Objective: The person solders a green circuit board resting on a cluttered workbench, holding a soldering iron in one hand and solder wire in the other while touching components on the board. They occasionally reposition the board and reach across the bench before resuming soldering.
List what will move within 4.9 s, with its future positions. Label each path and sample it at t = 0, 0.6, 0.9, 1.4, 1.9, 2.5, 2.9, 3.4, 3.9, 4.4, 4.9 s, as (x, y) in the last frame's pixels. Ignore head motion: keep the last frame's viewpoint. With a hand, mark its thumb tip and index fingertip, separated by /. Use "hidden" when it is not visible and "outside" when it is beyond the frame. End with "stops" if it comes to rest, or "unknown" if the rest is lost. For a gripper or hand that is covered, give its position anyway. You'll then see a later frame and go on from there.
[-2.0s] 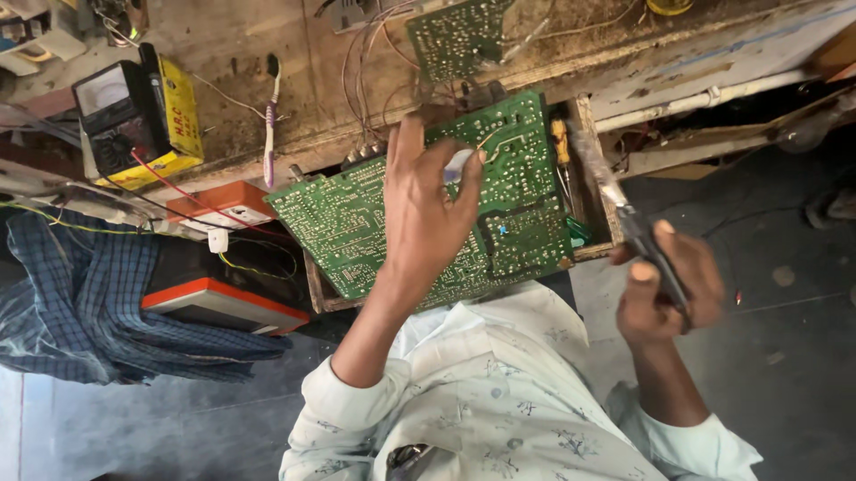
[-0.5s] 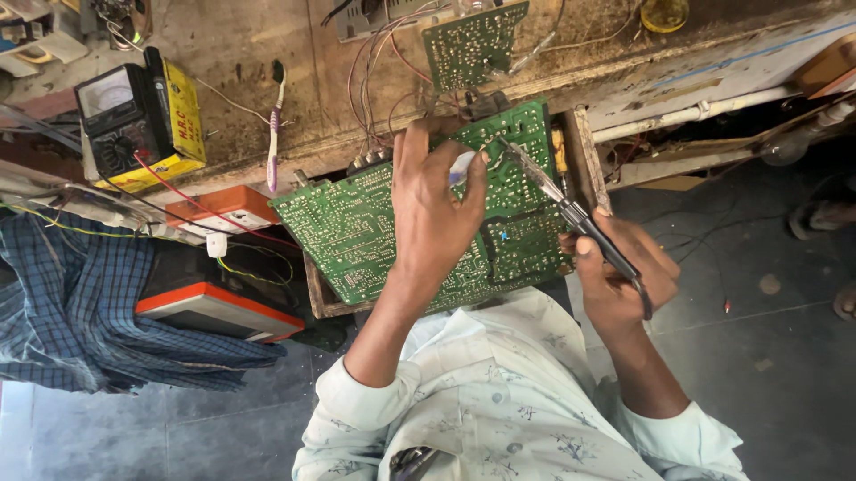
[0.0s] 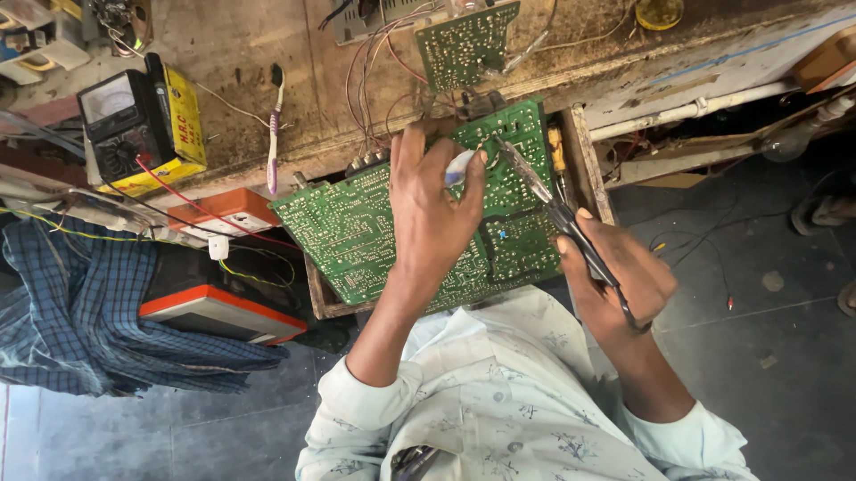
soldering iron with black handle: (560, 211) (565, 207) (567, 204) (571, 198) (573, 198) (569, 205) (569, 204) (563, 206) (570, 202) stops
right hand: (565, 238)/(583, 214) (571, 232)/(589, 206) (573, 230)/(592, 200) (578, 219)/(596, 188) (580, 219)/(599, 188) (577, 231)/(593, 200) (576, 226)/(593, 199) (571, 227)/(589, 202) (582, 222)/(593, 198) stops

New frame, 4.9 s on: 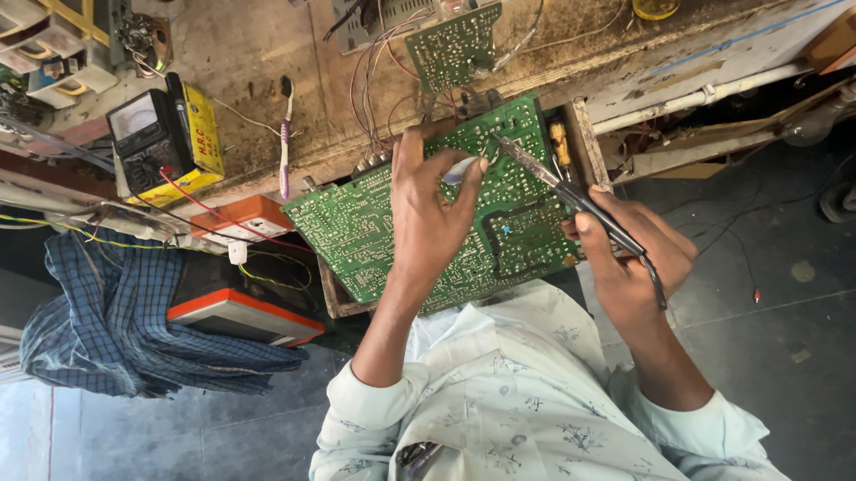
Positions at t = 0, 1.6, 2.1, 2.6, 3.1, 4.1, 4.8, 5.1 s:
soldering iron with black handle: (568, 192) (577, 172) (580, 220) (670, 201) (806, 171) (849, 240) (850, 237) outside
small white and blue spool of solder wire: (457, 171) (375, 242) (319, 384) (310, 365) (476, 234) hidden hidden hidden
left hand: (481, 165)/(467, 160) (395, 242)/(374, 231) (321, 382)/(324, 375) (316, 350)/(313, 355) (484, 242)/(479, 228) (660, 60)/(659, 52) (661, 66)/(653, 55) (680, 57)/(669, 43)
right hand: (582, 214)/(593, 189) (655, 220)/(661, 214) (641, 217)/(644, 214) unknown

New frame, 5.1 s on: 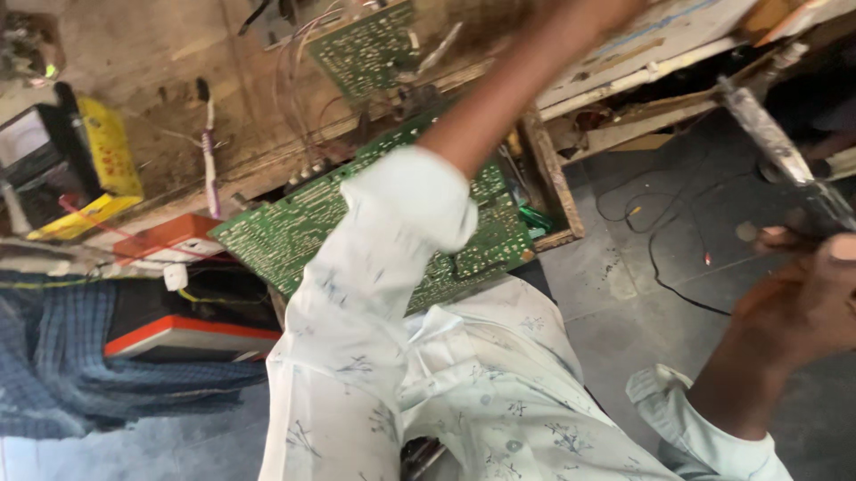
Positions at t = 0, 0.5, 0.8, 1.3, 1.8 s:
soldering iron with black handle: (821, 198) (661, 198) (560, 202) (528, 201) (524, 196)
small white and blue spool of solder wire: hidden (426, 167) (412, 170) (410, 164) (408, 163)
left hand: (636, 26)/(623, 11) (448, 157)/(430, 153) (429, 160)/(412, 161) (426, 157)/(410, 157) (424, 156)/(409, 153)
right hand: (832, 257)/(814, 239) (697, 229)/(700, 199) (579, 218)/(584, 198) (544, 221)/(552, 195) (537, 217)/(546, 190)

